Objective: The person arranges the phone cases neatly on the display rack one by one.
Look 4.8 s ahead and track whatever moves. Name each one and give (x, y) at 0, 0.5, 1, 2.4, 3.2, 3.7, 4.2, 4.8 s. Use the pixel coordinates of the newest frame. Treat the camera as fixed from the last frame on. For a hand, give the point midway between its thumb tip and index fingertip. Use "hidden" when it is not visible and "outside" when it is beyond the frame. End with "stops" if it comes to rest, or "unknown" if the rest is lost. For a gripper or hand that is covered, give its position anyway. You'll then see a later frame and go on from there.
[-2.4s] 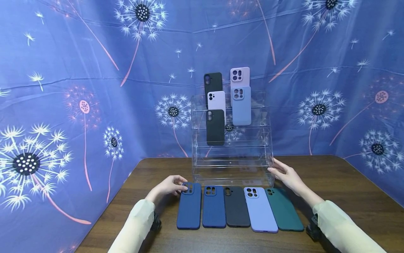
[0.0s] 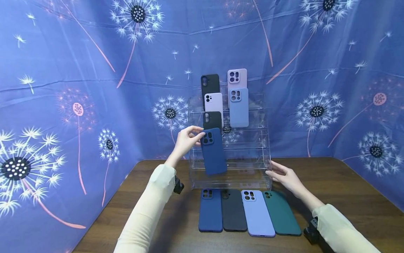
dark blue phone case: (213, 151) (223, 139) (228, 125) (241, 125) stops
left hand: (208, 132) (216, 120) (221, 108) (229, 117) (218, 146) (210, 167) (211, 181) (211, 193)

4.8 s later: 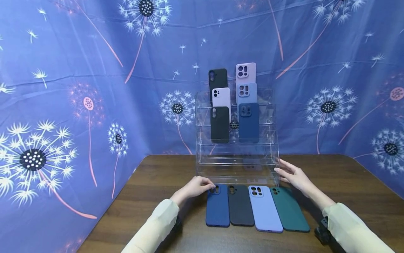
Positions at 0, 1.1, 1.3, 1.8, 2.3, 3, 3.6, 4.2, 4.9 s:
dark blue phone case: (218, 205) (217, 209) (218, 210) (218, 212) (217, 211) (217, 205) (215, 190) (216, 168) (219, 141)
left hand: (218, 189) (215, 188) (215, 190) (213, 194) (213, 191) (214, 182) (211, 167) (212, 146) (212, 121)

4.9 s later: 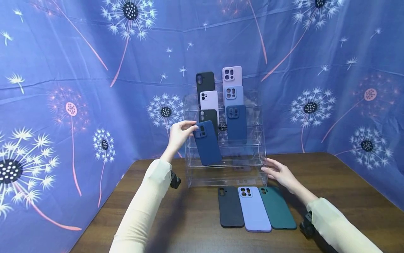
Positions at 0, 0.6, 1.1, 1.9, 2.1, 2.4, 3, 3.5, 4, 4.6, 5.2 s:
black phone case: (230, 207) (230, 207) (230, 207) (230, 207) (230, 207) (230, 207) (224, 214) (225, 215) (225, 214) (223, 197) (230, 162)
left hand: (200, 124) (202, 126) (204, 128) (218, 165) (224, 177) (227, 188) (225, 194) (223, 197) (222, 194) (222, 174) (226, 141)

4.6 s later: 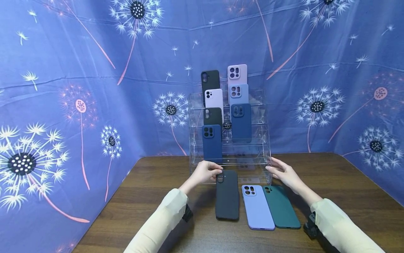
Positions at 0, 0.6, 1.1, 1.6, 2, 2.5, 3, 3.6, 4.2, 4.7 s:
black phone case: (227, 195) (234, 160) (239, 141) stops
green phone case: (282, 207) (282, 207) (282, 207) (282, 207) (282, 207) (282, 207) (280, 206) (281, 207) (282, 204) (275, 182)
left hand: (227, 172) (230, 139) (234, 122) (236, 122) (239, 126) (229, 128) (201, 139) (193, 159) (195, 164) (195, 164)
right hand: (275, 163) (274, 163) (274, 163) (274, 163) (274, 165) (276, 180) (277, 190) (281, 194) (288, 184) (285, 160)

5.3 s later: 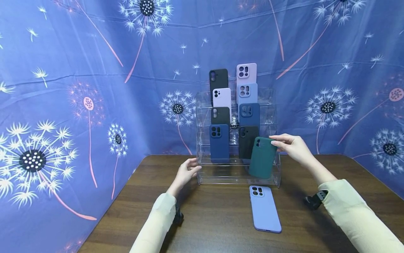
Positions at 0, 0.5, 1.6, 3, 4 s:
lavender blue phone case: (265, 209) (265, 209) (265, 209) (264, 214) (253, 189)
green phone case: (263, 157) (256, 162) stops
right hand: (277, 140) (265, 145) (272, 163) (270, 201) (258, 167)

